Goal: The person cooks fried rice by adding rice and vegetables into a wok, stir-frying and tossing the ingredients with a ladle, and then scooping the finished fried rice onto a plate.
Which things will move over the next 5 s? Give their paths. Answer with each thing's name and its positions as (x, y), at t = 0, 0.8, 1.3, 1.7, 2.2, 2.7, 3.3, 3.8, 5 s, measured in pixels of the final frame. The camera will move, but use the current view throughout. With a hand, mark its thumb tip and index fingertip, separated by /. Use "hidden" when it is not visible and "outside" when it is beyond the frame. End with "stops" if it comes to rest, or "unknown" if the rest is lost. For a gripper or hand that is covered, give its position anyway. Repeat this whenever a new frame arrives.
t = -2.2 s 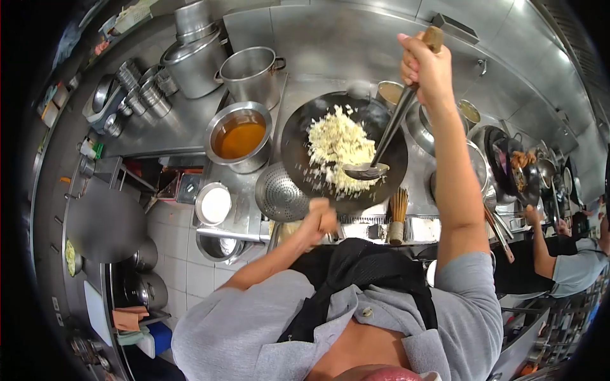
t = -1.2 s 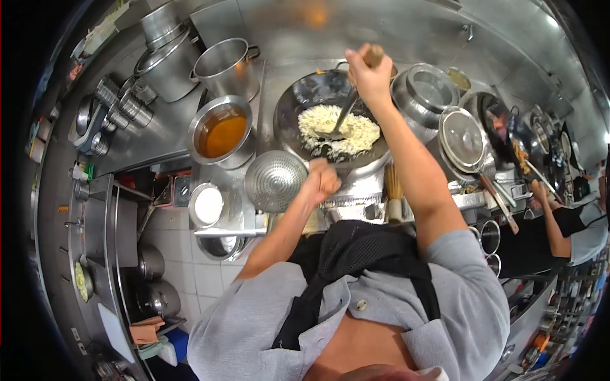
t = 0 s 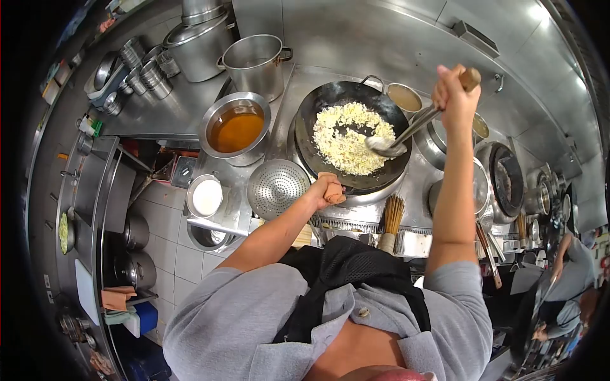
black wok: (352, 136) (351, 159) (348, 146) (353, 144) (354, 147) (353, 154) (354, 139) (354, 137) (351, 152)
steel ladle with wooden handle: (417, 124) (419, 144) (379, 146) (384, 145) (387, 147) (386, 141) (387, 134) (383, 109) (386, 153)
folded orange cloth: (333, 190) (320, 222) (330, 201) (330, 200) (329, 203) (326, 216) (330, 191) (330, 189) (328, 211)
egg fried rice: (352, 139) (356, 161) (344, 158) (352, 160) (355, 165) (361, 158) (351, 151) (353, 140) (350, 168)
left hand: (339, 177)/(337, 177) (325, 208)/(326, 209) (333, 183)/(331, 189) (335, 187)/(332, 189) (333, 187)/(333, 189) (332, 206)/(332, 207) (335, 178)/(334, 180) (336, 178)/(335, 175) (331, 199)/(330, 202)
right hand: (442, 66)/(447, 82) (445, 54)/(457, 79) (397, 82)/(406, 98) (397, 75)/(407, 93) (402, 93)/(409, 110) (416, 91)/(422, 110) (418, 89)/(424, 104) (390, 61)/(399, 75) (387, 60)/(406, 84)

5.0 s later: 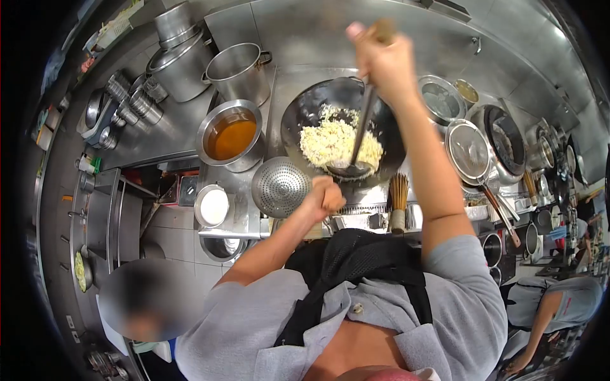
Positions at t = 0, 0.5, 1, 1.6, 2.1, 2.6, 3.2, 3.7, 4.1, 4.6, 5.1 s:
black wok: (342, 132) (343, 134) (341, 143) (341, 142) (345, 131) (343, 137) (338, 141) (340, 122) (339, 121) (341, 119) (340, 129)
steel ladle with wooden handle: (366, 114) (364, 114) (382, 98) (400, 100) (363, 117) (369, 116) (390, 108) (372, 102) (355, 91) (393, 89) (359, 103)
folded orange cloth: (331, 194) (331, 194) (322, 209) (324, 207) (331, 191) (329, 194) (327, 216) (329, 175) (330, 175) (330, 175) (333, 187)
egg fried rice: (340, 143) (347, 147) (342, 133) (343, 138) (352, 147) (347, 142) (342, 128) (332, 127) (330, 121) (333, 115) (341, 139)
left hand: (331, 182)/(331, 184) (331, 180)/(332, 183) (325, 196)/(326, 199) (325, 192)/(327, 195) (330, 173)/(331, 176) (326, 184)/(329, 185) (332, 198)/(335, 201) (331, 160)/(331, 162) (331, 161)/(333, 161) (332, 161)/(333, 161) (333, 172)/(336, 176)
right hand: (346, 31)/(369, 49) (367, 52)/(377, 64) (402, 48)/(410, 62) (396, 23)/(411, 38) (363, 53)/(375, 67) (367, 58)/(379, 70) (415, 51)/(427, 65) (394, 52)/(404, 66) (346, 47)/(357, 56) (390, 35)/(402, 46) (362, 39)/(374, 52)

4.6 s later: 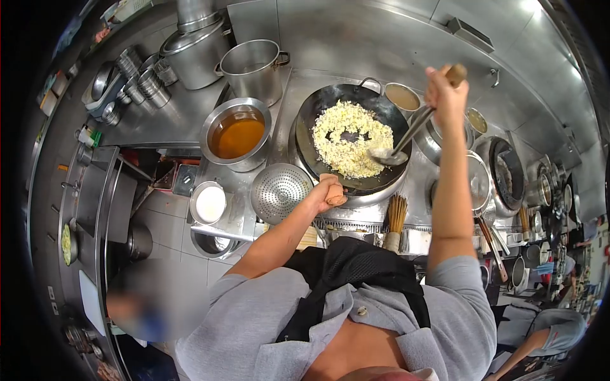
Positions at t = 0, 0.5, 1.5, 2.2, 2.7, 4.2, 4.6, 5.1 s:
black wok: (353, 137) (346, 144) (348, 145) (339, 160) (350, 150) (344, 159) (354, 138) (352, 137)
steel ladle with wooden handle: (417, 124) (373, 126) (398, 132) (411, 122) (399, 130) (403, 129) (422, 122) (379, 125)
folded orange cloth: (334, 191) (336, 205) (334, 205) (317, 238) (331, 217) (324, 231) (335, 192) (336, 192)
egg fried rice: (352, 140) (345, 155) (341, 153) (345, 145) (347, 155) (348, 144) (352, 150) (352, 139)
left hand: (338, 179)/(339, 178) (338, 190)/(340, 194) (336, 188)/(338, 191) (324, 229)/(326, 230) (337, 202)/(335, 203) (328, 219)/(331, 223) (339, 178)/(338, 179) (340, 177)/(339, 179)
right hand: (425, 67)/(435, 81) (396, 66)/(406, 83) (417, 66)/(430, 86) (457, 57)/(464, 75) (429, 59)/(446, 80) (432, 86)/(439, 104) (482, 70)/(488, 94) (380, 93)/(387, 104)

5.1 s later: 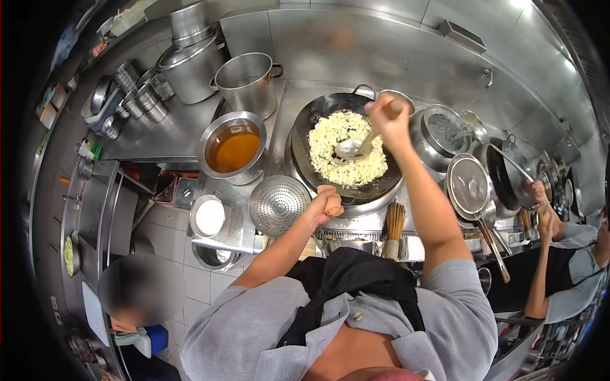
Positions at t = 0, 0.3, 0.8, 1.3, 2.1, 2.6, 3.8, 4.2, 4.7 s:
black wok: (348, 146) (350, 146) (344, 158) (342, 165) (351, 145) stops
steel ladle with wooden handle: (372, 134) (400, 135) (371, 129) (394, 129) (372, 202) stops
folded orange cloth: (332, 202) (332, 201) (327, 223) (322, 242) (348, 273) hidden hidden (292, 290) (308, 299)
left hand: (335, 187)/(334, 189) (335, 188)/(334, 189) (330, 204)/(331, 214) (326, 229)/(329, 232) (352, 284)/(353, 274) (393, 299)/(396, 292) (308, 302)/(311, 291) (298, 304)/(300, 292) (313, 309)/(313, 299)
right hand: (368, 102)/(375, 114) (419, 92)/(426, 104) (386, 76)/(394, 88) (416, 78)/(425, 91) (376, 346)/(373, 343) (391, 375)/(390, 372) outside/(308, 380) outside outside

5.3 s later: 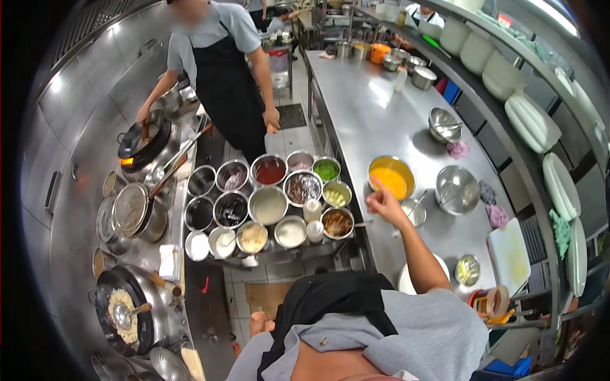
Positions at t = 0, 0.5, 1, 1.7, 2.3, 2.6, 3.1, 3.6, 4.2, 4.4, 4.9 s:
steel ladle with wooden handle: (133, 312) (133, 312) (133, 312) (133, 312) (124, 325) (132, 343) (119, 351) (127, 350) (146, 313) (144, 309) (144, 309)
folded orange cloth: (258, 319) (258, 319) (258, 320) (273, 370) (125, 348) (138, 361) (131, 368) (135, 363) (152, 327) (170, 343) (233, 335)
squeeze bottle of dark sauce: (312, 211) (312, 211) (312, 211) (303, 180) (174, 268) (142, 277) (120, 296) (119, 287) (228, 266) (290, 225) (320, 195)
left hand: (268, 313)/(263, 310) (276, 299)/(275, 303) (265, 306)/(266, 311) (268, 361)/(265, 364) (119, 350)/(117, 342) (129, 357)/(132, 354) (128, 360)/(126, 364) (130, 355)/(130, 357) (142, 325)/(147, 318) (160, 338)/(163, 332) (224, 325)/(227, 321)
right hand: (373, 194)/(377, 176) (355, 178)/(349, 168) (320, 213)/(313, 191) (284, 199)/(284, 169) (159, 288)/(154, 267) (128, 294)/(122, 276) (116, 299)/(109, 293) (111, 301)/(106, 290) (209, 286)/(213, 257) (264, 241)/(281, 214) (314, 205)/(320, 188)

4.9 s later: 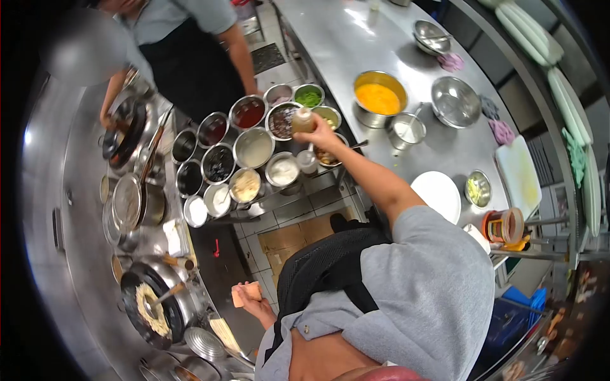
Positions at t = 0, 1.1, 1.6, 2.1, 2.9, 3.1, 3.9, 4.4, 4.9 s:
steel ladle with wooden handle: (165, 296) (165, 296) (165, 296) (165, 296) (165, 296) (165, 296) (165, 296) (165, 294) (153, 270)
folded orange cloth: (247, 294) (264, 258) (276, 324) (300, 353) hidden hidden (249, 280) (231, 326) (171, 335)
squeeze bottle of dark sauce: (303, 124) (302, 139) (302, 139) (302, 139) (302, 139) (302, 139) (302, 139) hidden hidden
small steel bowl: hidden (485, 172) (156, 281) (126, 356) (124, 291) (164, 209) (452, 186) hidden hidden
chopped pale green vegetables: hidden hidden (187, 236) (167, 288) (158, 323) stops
left hand: (235, 286)/(238, 281) (274, 253)/(270, 253) (275, 318)/(274, 321) (294, 348)/(301, 348) (273, 337)/(276, 337) (265, 319)/(267, 319) (242, 275)/(251, 266) (226, 323)/(225, 318) (165, 334)/(166, 330)
right hand: (297, 135)/(301, 116) (474, 172)/(476, 171) (194, 260)/(186, 262) (118, 341)/(119, 342) (126, 278)/(131, 275) (190, 194)/(198, 186) (404, 116)/(406, 107) (162, 305)/(157, 302) (152, 305)/(147, 297)

